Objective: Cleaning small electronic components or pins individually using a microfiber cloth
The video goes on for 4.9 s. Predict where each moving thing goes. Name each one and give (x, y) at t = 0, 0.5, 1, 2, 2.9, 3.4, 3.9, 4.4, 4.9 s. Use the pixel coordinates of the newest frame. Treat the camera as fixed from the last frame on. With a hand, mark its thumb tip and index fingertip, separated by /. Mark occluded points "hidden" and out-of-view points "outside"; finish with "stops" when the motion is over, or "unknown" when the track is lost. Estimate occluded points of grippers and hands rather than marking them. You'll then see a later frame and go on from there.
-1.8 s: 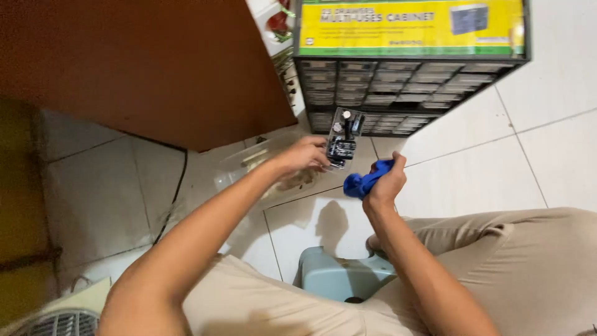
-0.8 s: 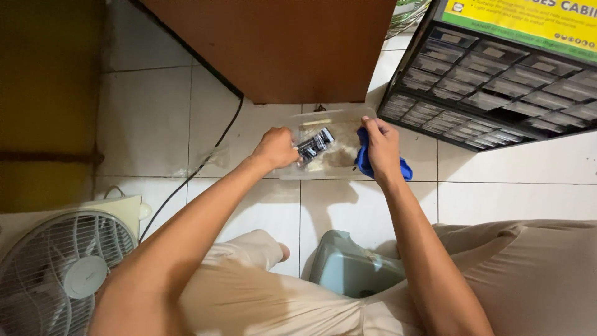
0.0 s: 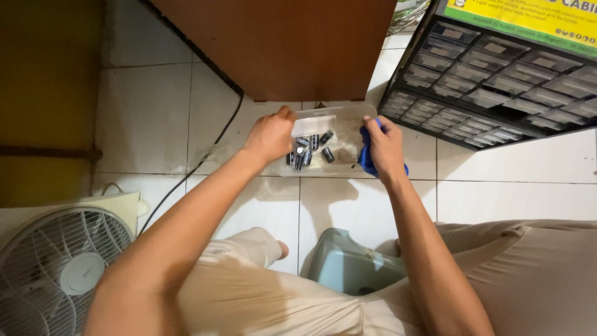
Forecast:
blue microfiber cloth: (369, 153) (372, 151) (377, 151) (364, 151) (365, 133) (347, 105) (336, 122) (357, 127) (350, 134)
small clear plastic drawer: (308, 131) (315, 128) (333, 123) (334, 127) hidden hidden hidden hidden hidden
black cylindrical capacitor: hidden hidden hidden hidden (344, 104) (341, 84) (339, 99) (339, 99) (349, 107)
left hand: (289, 138)/(290, 123) (311, 132)/(311, 128) (323, 131)/(316, 117) (331, 151)/(329, 154) (339, 110)/(340, 95) (343, 93)/(341, 77) (334, 108)/(334, 100) (329, 101)/(333, 96) (348, 118)/(347, 114)
right hand: (363, 119)/(364, 136) (368, 117)/(368, 133) (372, 121)/(372, 131) (359, 135)/(361, 129) (374, 95)/(371, 96) (347, 98)/(350, 74) (333, 113)/(340, 92) (358, 113)/(364, 100) (357, 109)/(359, 102)

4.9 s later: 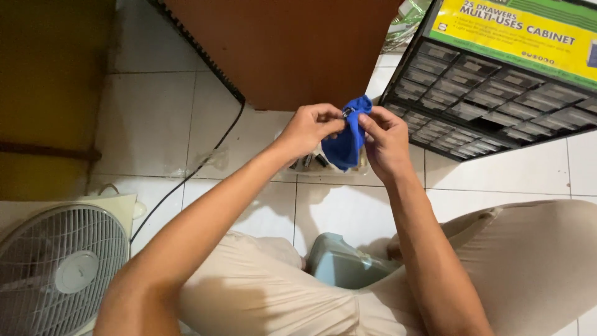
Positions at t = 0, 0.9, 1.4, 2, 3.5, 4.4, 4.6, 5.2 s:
black cylindrical capacitor: (348, 113) (344, 122) (336, 128) (338, 124) (348, 114) hidden hidden (338, 118)
left hand: (347, 123)/(346, 120) (336, 129)/(338, 128) (327, 127)/(329, 126) (326, 121)/(326, 124) (346, 104)/(346, 104) (325, 116)/(326, 123) (330, 112)/(326, 123) (331, 117)/(332, 114)
right hand: (355, 115)/(357, 109) (351, 127)/(355, 116) (346, 131)/(350, 121) (343, 126)/(349, 119) (358, 119)/(357, 118) (340, 125)/(346, 120) (342, 125)/(346, 120) (340, 128)/(348, 113)

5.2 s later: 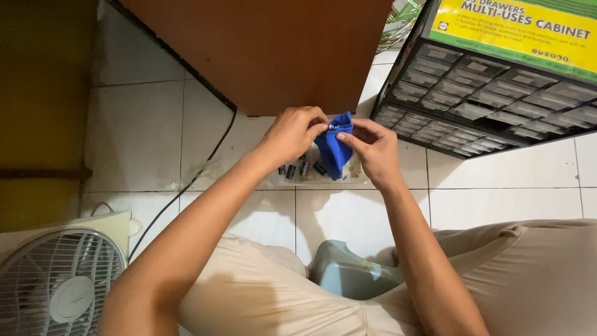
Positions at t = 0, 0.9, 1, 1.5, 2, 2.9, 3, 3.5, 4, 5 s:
left hand: (325, 126)/(326, 122) (330, 119)/(333, 110) (333, 121)/(336, 114) (335, 130)/(338, 122) (329, 133)/(332, 116) (327, 138)/(335, 128) (323, 128)/(333, 117) (330, 133)/(341, 121) (327, 129)/(328, 111) (331, 125)/(337, 117)
right hand: (335, 137)/(343, 121) (350, 127)/(353, 119) (346, 128)/(348, 121) (344, 132)/(353, 122) (335, 140)/(344, 127) (335, 138)/(341, 127) (345, 134)/(351, 123) (337, 139)/(343, 127) (339, 134)/(350, 116) (353, 128)/(358, 116)

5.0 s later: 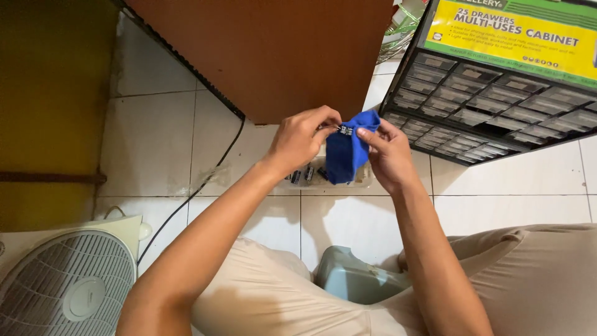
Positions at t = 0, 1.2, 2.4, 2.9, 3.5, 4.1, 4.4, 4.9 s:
black cylindrical capacitor: (345, 131) hidden (336, 140) (341, 131) (342, 132) (343, 133) (343, 134) (348, 138)
left hand: (335, 129)/(340, 121) (328, 146)/(330, 146) (326, 135)/(328, 136) (331, 131)/(333, 124) (339, 135)/(344, 127) (343, 136)/(347, 127) (337, 135)/(338, 121) (337, 134)/(340, 123)
right hand: (356, 132)/(360, 121) (341, 144)/(350, 130) (345, 142)/(350, 134) (348, 137)/(361, 117) (343, 137)/(353, 126) (347, 137)/(357, 125) (348, 138)/(357, 125) (361, 132)/(360, 127)

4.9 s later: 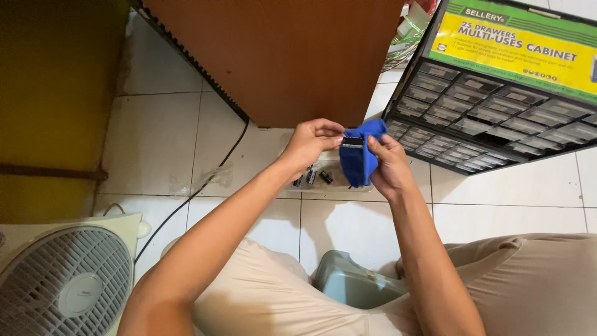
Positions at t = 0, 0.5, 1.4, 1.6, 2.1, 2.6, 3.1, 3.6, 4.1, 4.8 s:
blue microfiber cloth: (360, 155) (357, 149) (358, 145) (366, 142) (356, 145) (353, 145) (351, 147) (349, 155) (356, 154) (355, 150)
black cylindrical capacitor: (352, 143) (348, 138) (341, 130) (342, 122) (347, 136) hidden hidden hidden (348, 132) (346, 134)
left hand: (341, 139)/(344, 128) (348, 140)/(356, 136) (332, 126)/(323, 116) (328, 119)/(318, 108) (345, 134)/(341, 127) (337, 135)/(328, 124) (335, 133)/(325, 122) (344, 136)/(340, 125) (341, 127)/(335, 116) (338, 136)/(339, 128)
right hand: (365, 138)/(365, 133) (351, 142)/(356, 133) (363, 142)/(357, 134) (370, 142)/(366, 125) (353, 135)/(353, 127) (348, 151)/(355, 137) (348, 147)/(352, 133) (350, 141)/(351, 138) (366, 138)/(363, 134) (350, 144)/(355, 132)

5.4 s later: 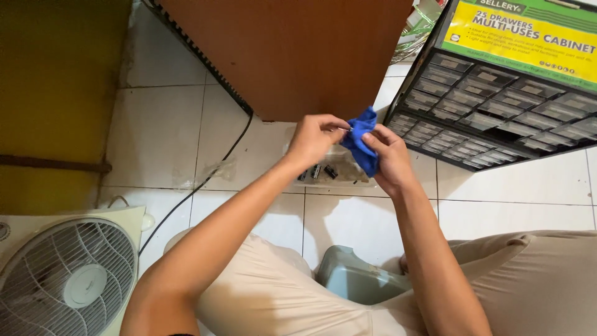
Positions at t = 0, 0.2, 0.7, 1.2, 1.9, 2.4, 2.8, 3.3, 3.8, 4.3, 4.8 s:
blue microfiber cloth: (362, 142) (360, 145) (364, 143) (376, 147) (372, 148) (373, 148) (372, 148) (369, 150) (373, 147) (347, 149) (349, 151)
black cylindrical capacitor: (349, 130) (350, 130) (352, 130) (331, 132) (331, 150) (340, 149) (340, 151) (339, 153) (339, 153) hidden hidden
black cylindrical capacitor: (331, 172) (331, 172) (331, 172) (331, 172) (331, 172) (331, 172) (331, 172) (333, 173) (328, 154) (327, 129) hidden
left hand: (343, 131)/(348, 122) (342, 132)/(351, 124) (344, 126)/(352, 122) (321, 130)/(327, 123) (331, 141)/(332, 135) (333, 154)/(341, 145) (338, 163)/(344, 142) (324, 174)/(324, 171) (334, 165)/(330, 157) (332, 136)/(336, 116) (337, 152)/(342, 129)
right hand: (362, 136)/(363, 128) (358, 134)/(360, 129) (365, 131)/(363, 128) (379, 129)/(382, 125) (373, 133)/(376, 129) (374, 132)/(377, 128) (376, 132)/(378, 129) (370, 133)/(373, 129) (380, 127)/(383, 123) (347, 135)/(350, 125) (345, 146)/(352, 131)

